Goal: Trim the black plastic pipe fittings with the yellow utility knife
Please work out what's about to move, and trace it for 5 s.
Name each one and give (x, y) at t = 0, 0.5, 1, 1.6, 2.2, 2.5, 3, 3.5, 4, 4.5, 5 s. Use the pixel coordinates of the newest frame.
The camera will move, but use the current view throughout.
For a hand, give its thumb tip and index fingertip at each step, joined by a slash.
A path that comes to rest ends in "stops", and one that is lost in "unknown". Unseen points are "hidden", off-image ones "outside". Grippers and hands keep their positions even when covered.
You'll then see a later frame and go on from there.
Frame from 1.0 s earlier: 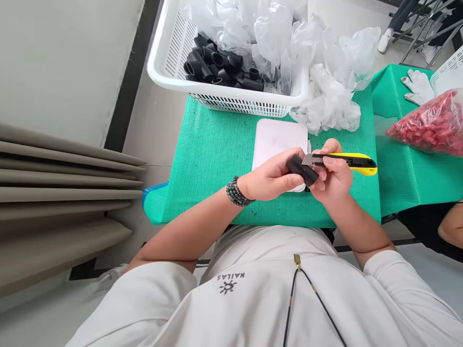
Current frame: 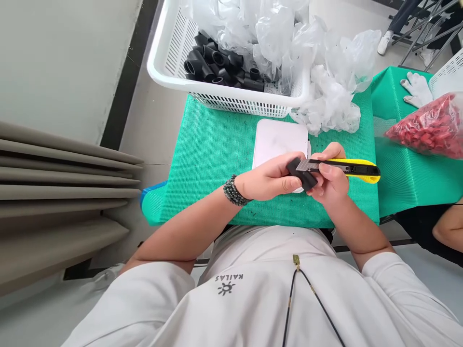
yellow utility knife: (341, 168) (344, 167) (342, 164) (344, 152) (350, 160) (351, 158) (355, 151) (347, 161) (352, 157) stops
black plastic pipe fitting: (302, 173) (304, 171) (304, 171) (301, 163) (308, 170) (308, 173) (310, 177) (311, 178) (309, 172) (309, 173) (303, 161)
left hand: (306, 186)/(306, 182) (307, 186)/(303, 180) (305, 183)/(301, 178) (311, 173)/(301, 160) (315, 176)/(308, 166) (315, 178)/(308, 167) (319, 187)/(314, 173) (319, 186)/(315, 172) (317, 177)/(314, 167) (317, 181)/(312, 169) (311, 168)/(306, 158)
right hand: (323, 163)/(325, 161) (321, 163)/(323, 161) (322, 160)/(324, 159) (318, 139)/(324, 140) (320, 139)/(325, 143) (325, 135)/(329, 141) (332, 128)/(338, 134) (327, 142)/(324, 143) (331, 139)/(324, 142) (326, 140)/(327, 141) (326, 143)/(328, 139)

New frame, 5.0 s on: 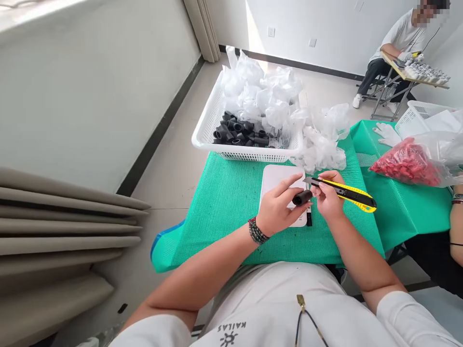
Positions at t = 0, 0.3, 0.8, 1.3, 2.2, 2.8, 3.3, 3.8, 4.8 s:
yellow utility knife: (342, 192) (348, 188) (343, 190) (345, 190) (345, 185) (354, 192) (347, 188) (343, 183) (344, 182)
black plastic pipe fitting: (302, 198) (305, 203) (304, 199) (305, 201) (302, 203) (301, 199) (280, 179) (254, 170) (262, 166)
left hand: (310, 203)/(304, 195) (312, 209)/(309, 199) (310, 206)/(306, 196) (311, 207)/(306, 198) (309, 206)/(302, 202) (311, 200)/(308, 195) (284, 174)/(285, 176) (248, 165)/(256, 169) (259, 161)/(261, 168)
right hand: (319, 182)/(321, 179) (325, 178)/(326, 176) (321, 181)/(323, 180) (322, 181)/(323, 180) (323, 179)/(324, 179) (336, 172)/(340, 176) (323, 169)/(328, 173) (322, 168)/(329, 170) (332, 168)/(330, 173)

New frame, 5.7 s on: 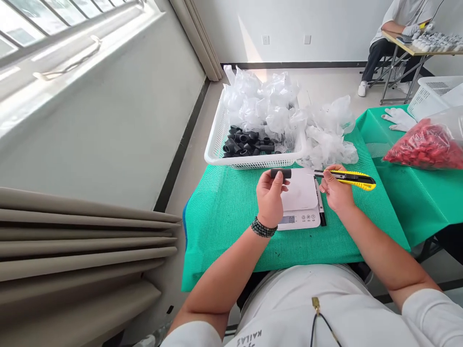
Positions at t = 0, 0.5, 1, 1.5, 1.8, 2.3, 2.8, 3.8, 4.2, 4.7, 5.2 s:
yellow utility knife: (346, 177) (345, 176) (343, 180) (341, 179) (340, 180) (338, 180) (338, 181) (358, 176) (405, 166) (385, 165) (377, 163)
black plastic pipe fitting: (281, 174) (277, 173) (277, 173) (278, 173) (280, 175) (284, 172) (289, 178) (288, 178) (258, 165) (222, 197) (218, 206)
left hand: (281, 171)/(279, 175) (279, 170)/(274, 173) (278, 169)/(274, 173) (279, 170)/(276, 173) (281, 172)/(278, 173) (290, 176)/(282, 170) (297, 179)/(288, 175) (296, 178)/(289, 174) (268, 168)/(261, 161) (229, 195)/(225, 192) (228, 203)/(225, 202)
right hand: (324, 170)/(331, 170) (328, 166)/(333, 167) (328, 170)/(331, 170) (327, 170)/(331, 171) (328, 172)/(328, 171) (326, 174)/(329, 177) (327, 173)/(329, 175) (349, 161)/(349, 166) (399, 147)/(395, 153) (368, 160)/(380, 157) (363, 158)/(375, 154)

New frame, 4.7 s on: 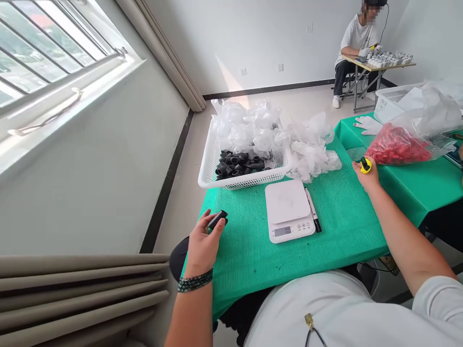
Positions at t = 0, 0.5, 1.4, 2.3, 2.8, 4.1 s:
black plastic pipe fitting: (217, 221) (214, 230) (216, 229) stops
left hand: (224, 218)/(220, 216) (224, 226)/(221, 225) stops

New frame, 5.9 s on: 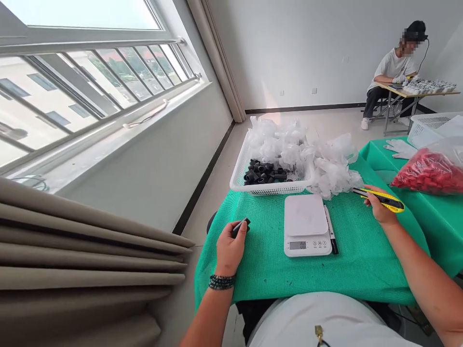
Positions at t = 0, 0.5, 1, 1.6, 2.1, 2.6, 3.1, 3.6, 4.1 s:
yellow utility knife: (378, 199) (360, 195) (343, 197) (342, 204) stops
black plastic pipe fitting: (240, 227) (298, 204) (290, 201) (299, 205) (298, 205) (298, 205) (297, 205) (297, 204) (293, 203)
left hand: (246, 221)/(244, 225) (302, 208)/(298, 200) (297, 202)/(293, 196) (302, 207)/(302, 199) (302, 207)/(302, 198) (302, 207)/(301, 198) (302, 207)/(301, 198) (303, 207)/(302, 198) (297, 203)/(297, 197)
right hand: (366, 190)/(363, 188) (349, 189)/(350, 190) (338, 197)/(338, 197) (335, 200)/(338, 201) (335, 202)/(335, 202) (336, 203)/(334, 202) (334, 204)/(334, 202) (334, 204)/(332, 201) (338, 204)/(334, 200)

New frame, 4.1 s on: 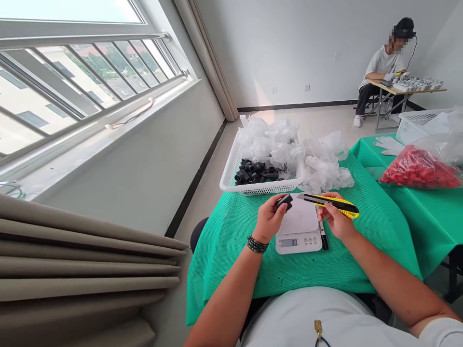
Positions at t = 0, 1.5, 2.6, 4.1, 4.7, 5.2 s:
yellow utility knife: (329, 203) (334, 207) (336, 215) stops
black plastic pipe fitting: (283, 202) (299, 214) (299, 221) stops
left hand: (286, 202)/(287, 196) (300, 215)/(301, 207) (307, 232)/(308, 214) (308, 224)/(308, 207) (303, 219)/(308, 209) (305, 222)/(309, 211)
right hand: (325, 202)/(323, 198) (318, 208)/(317, 202) (310, 216)/(309, 213) (312, 213)/(307, 212) (308, 215)/(301, 211) (310, 217)/(303, 209)

